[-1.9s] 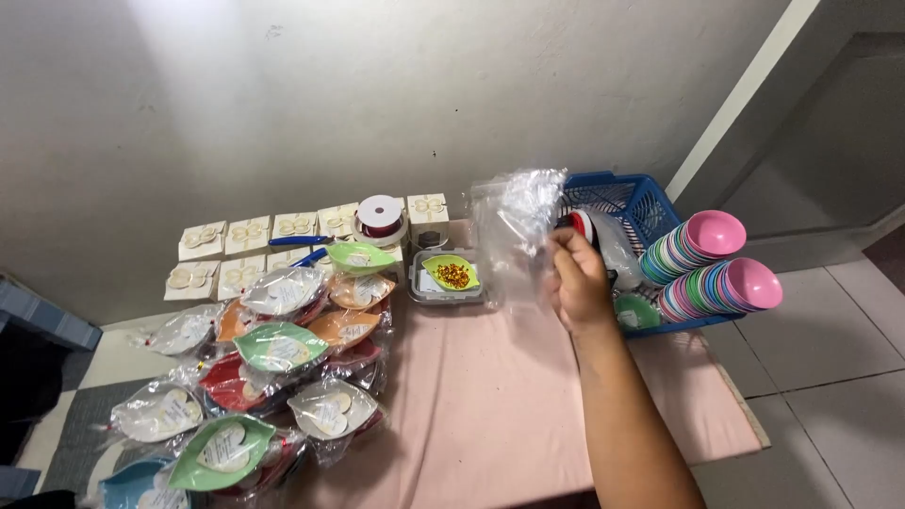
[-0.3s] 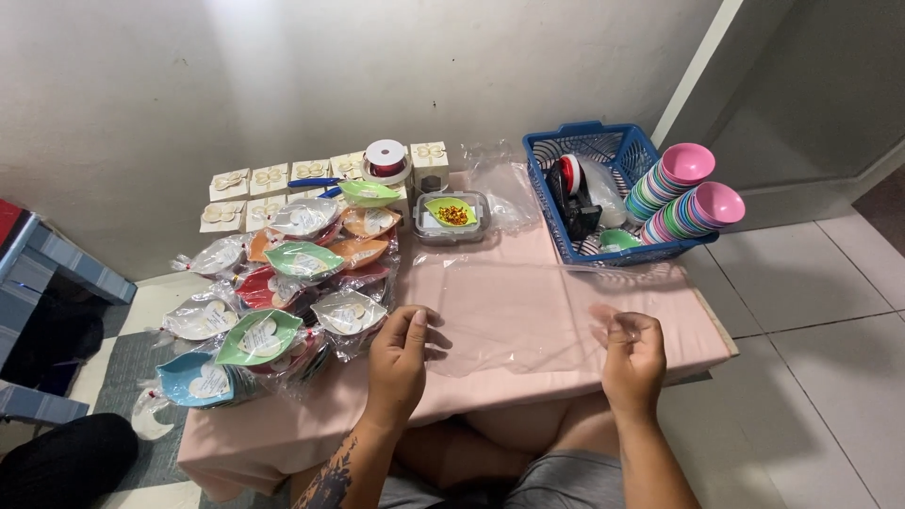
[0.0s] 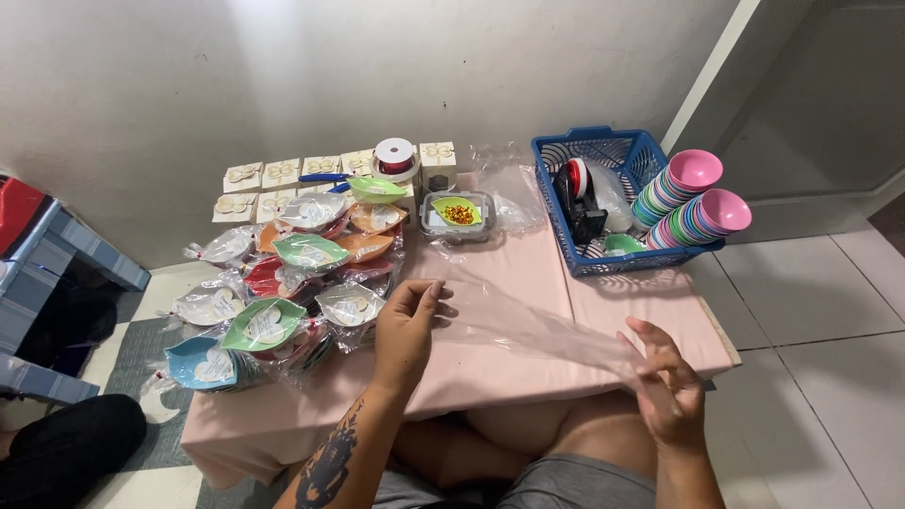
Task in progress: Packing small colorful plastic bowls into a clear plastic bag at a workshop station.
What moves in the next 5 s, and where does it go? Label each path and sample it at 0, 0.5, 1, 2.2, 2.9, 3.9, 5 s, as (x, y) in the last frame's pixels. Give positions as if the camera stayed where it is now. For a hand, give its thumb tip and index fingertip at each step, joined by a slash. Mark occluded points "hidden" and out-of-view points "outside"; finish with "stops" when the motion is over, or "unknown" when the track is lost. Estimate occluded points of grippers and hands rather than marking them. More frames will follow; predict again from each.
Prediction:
clear plastic bag: (534, 331) (534, 377) (501, 383) (556, 340) (552, 339) (579, 331) (520, 354)
left hand: (437, 290)/(445, 292) (479, 294)/(484, 290) (460, 299)/(464, 292) (527, 374)/(526, 366) (517, 354)/(519, 344) (490, 353)/(490, 324) (494, 360)/(491, 320)
right hand: (633, 374)/(644, 381) (626, 375)/(617, 303) (547, 362)/(543, 357) (615, 313)/(616, 313) (631, 402)/(589, 335) (651, 348)/(625, 332) (560, 370)/(548, 351)

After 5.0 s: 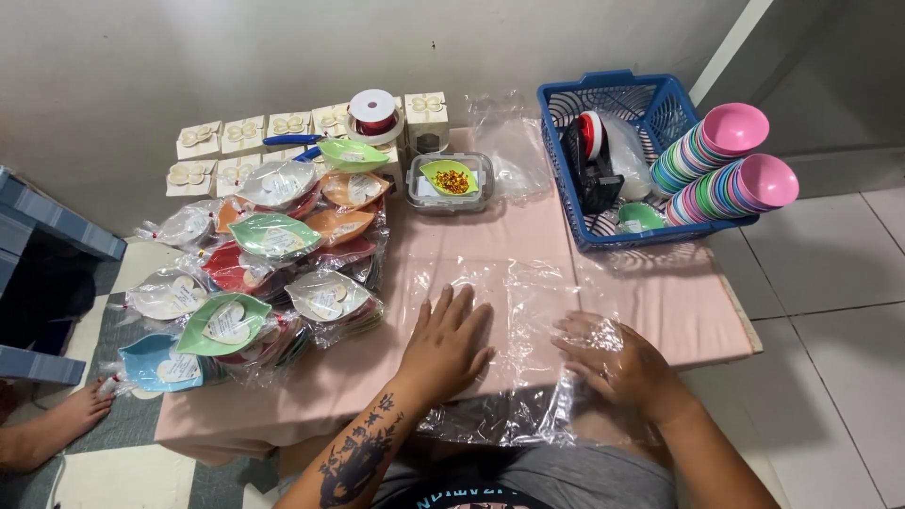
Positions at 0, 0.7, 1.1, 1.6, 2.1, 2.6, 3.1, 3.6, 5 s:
clear plastic bag: (520, 346) (523, 331) (525, 333) (511, 321) (517, 322) (519, 320) (497, 326) stops
white leaf-shaped bowl: (327, 296) (327, 296) (327, 296) (327, 296) (327, 296) (327, 296) (327, 296) (330, 291) (347, 297)
green-topped stack of leaf-shaped bowls: hidden hidden hidden hidden hidden hidden hidden (335, 310) (353, 315)
left hand: (491, 353)/(488, 307) (458, 344)/(457, 308) (459, 356)/(457, 320) (454, 356)/(446, 311) (450, 355)/(438, 303) (443, 345)/(429, 309) (367, 379)/(370, 362) (355, 377)/(360, 359) (369, 378)/(362, 355)
right hand: (565, 365)/(552, 343) (537, 346)/(518, 305) (493, 311)/(480, 284) (462, 333)/(442, 275) (480, 330)/(449, 304) (657, 282)/(635, 275) (371, 340)/(346, 296) (364, 325)/(342, 296) (373, 333)/(367, 292)

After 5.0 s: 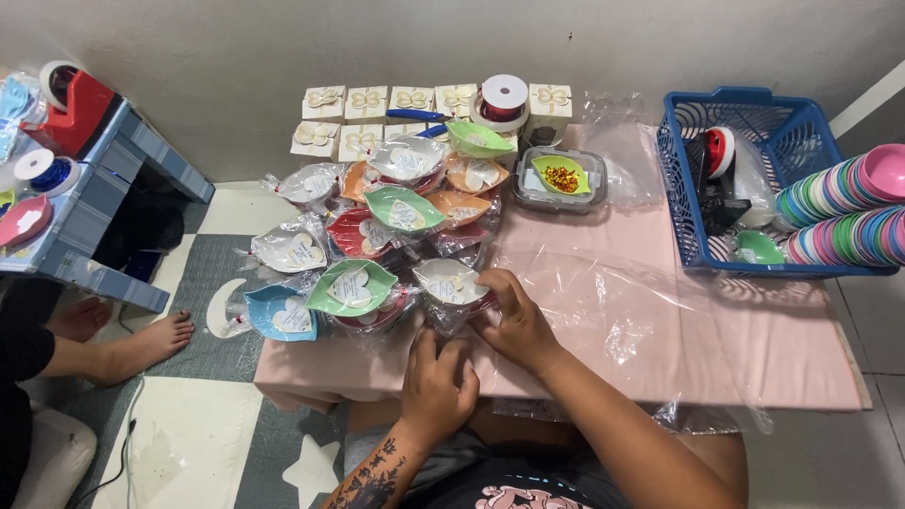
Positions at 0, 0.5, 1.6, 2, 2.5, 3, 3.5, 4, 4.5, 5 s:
white leaf-shaped bowl: (451, 281) (481, 301) (540, 293) (610, 253) (632, 212) (629, 220) (535, 254) (535, 254) (522, 258) (638, 274)
pink leaf-shaped bowl: hidden hidden hidden hidden hidden hidden (579, 267) (576, 250) (594, 250) (594, 250)
green-topped stack of leaf-shaped bowls: (458, 301) (489, 319) (547, 309) (620, 268) (638, 232) (629, 237) (639, 235) (649, 233) stops
left hand: (466, 366)/(463, 342) (474, 387)/(479, 374) (553, 347)/(512, 295) (609, 299)/(585, 247) (624, 272)/(606, 220) (569, 366)/(562, 317) (559, 356)/(557, 313) (557, 354)/(551, 311) (556, 351)/(550, 309) (549, 352)/(556, 325)
right hand: (472, 322)/(480, 282) (497, 355)/(508, 306) (557, 304)/(571, 296) (620, 253)/(621, 222) (638, 220)/(642, 205) (638, 232)/(658, 199) (612, 238)/(614, 212) (607, 279)/(596, 255) (525, 262)/(514, 218) (662, 269)/(673, 248)

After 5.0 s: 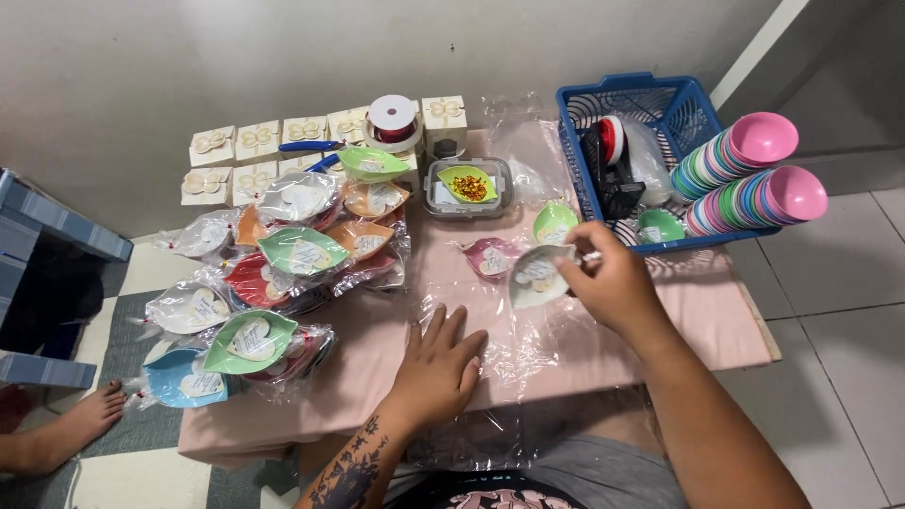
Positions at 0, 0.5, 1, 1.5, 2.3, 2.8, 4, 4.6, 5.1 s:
clear plastic bag: (526, 361) (545, 366) (564, 366) (577, 368) (541, 369) (543, 364) (523, 360) (514, 360) (515, 359)
white leaf-shaped bowl: (539, 276) (682, 324) (621, 347) (583, 328) (572, 342) (557, 328) (481, 307) (476, 308) (473, 312)
left hand: (472, 365)/(479, 335) (585, 360)/(590, 336) (598, 293)/(597, 288) (604, 284)/(610, 259) (527, 393)/(528, 346) (550, 400)/(556, 344) (463, 378)/(460, 330) (461, 385)/(465, 335) (483, 391)/(491, 341)
right hand: (561, 267)/(568, 245) (715, 333)/(738, 337) (652, 350)/(670, 350) (610, 346)/(597, 317) (631, 340)/(616, 326) (576, 366)/(560, 340) (545, 345)/(515, 321) (509, 334)/(498, 314) (504, 332)/(491, 318)

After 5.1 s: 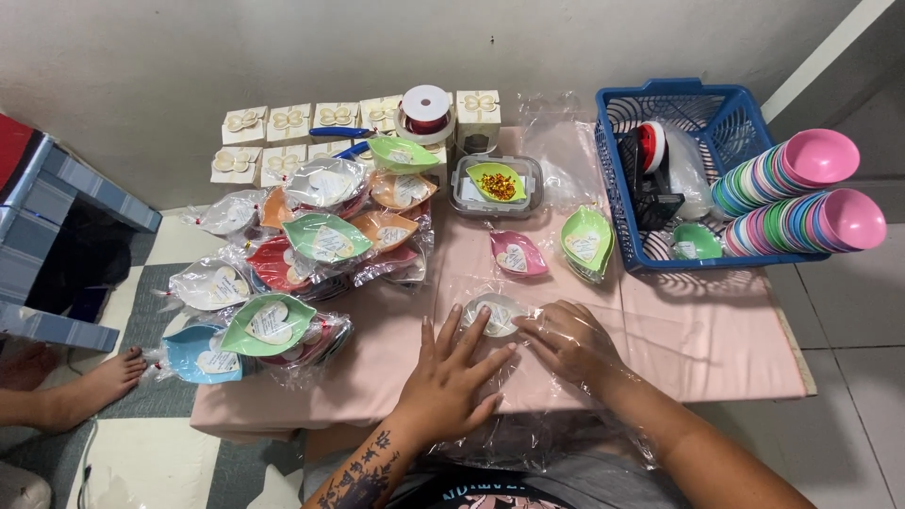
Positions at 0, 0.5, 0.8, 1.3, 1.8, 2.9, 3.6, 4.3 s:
clear plastic bag: (537, 368) (544, 365) (541, 364) (534, 365) (533, 363) (538, 363) (560, 371) (560, 365)
left hand: (499, 395)/(511, 345) (498, 403)/(510, 356) (499, 400)/(511, 353) (475, 370)/(473, 330) (466, 340)/(470, 315) (462, 361)/(482, 329) (461, 360)/(475, 320) (463, 358)/(474, 322)
right hand: (525, 337)/(514, 322) (530, 327)/(526, 314) (519, 325)/(522, 316) (524, 338)/(521, 325) (528, 336)/(512, 317) (517, 322)/(520, 312) (655, 324)/(645, 300) (556, 235)/(554, 245)

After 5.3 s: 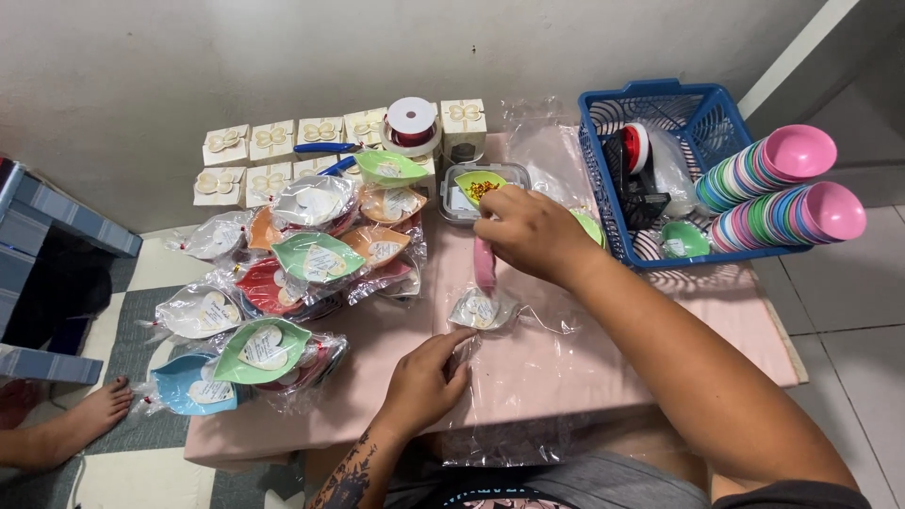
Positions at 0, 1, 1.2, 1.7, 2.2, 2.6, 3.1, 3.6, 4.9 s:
clear plastic bag: (549, 375) (572, 387) (564, 383) (548, 367) (560, 367) (557, 366) (552, 360) (541, 360) (531, 360)
pink leaf-shaped bowl: (485, 263) (667, 352) (597, 347) (530, 335) (542, 345) (553, 331) (528, 314) (518, 308) (496, 313)
left hand: (459, 371)/(470, 333) (464, 374)/(472, 332) (462, 374)/(473, 331) (459, 370)/(467, 329) (476, 341)/(442, 294) (485, 325)/(448, 278) (482, 329)/(470, 289) (487, 324)/(486, 315) (478, 326)/(466, 286)
right hand: (490, 234)/(494, 231) (725, 360)/(715, 332) (647, 348)/(628, 332) (558, 365)/(567, 342) (564, 365)/(578, 357) (572, 355)/(577, 343) (553, 333)/(548, 311) (549, 324)/(556, 300) (517, 338)/(519, 308)

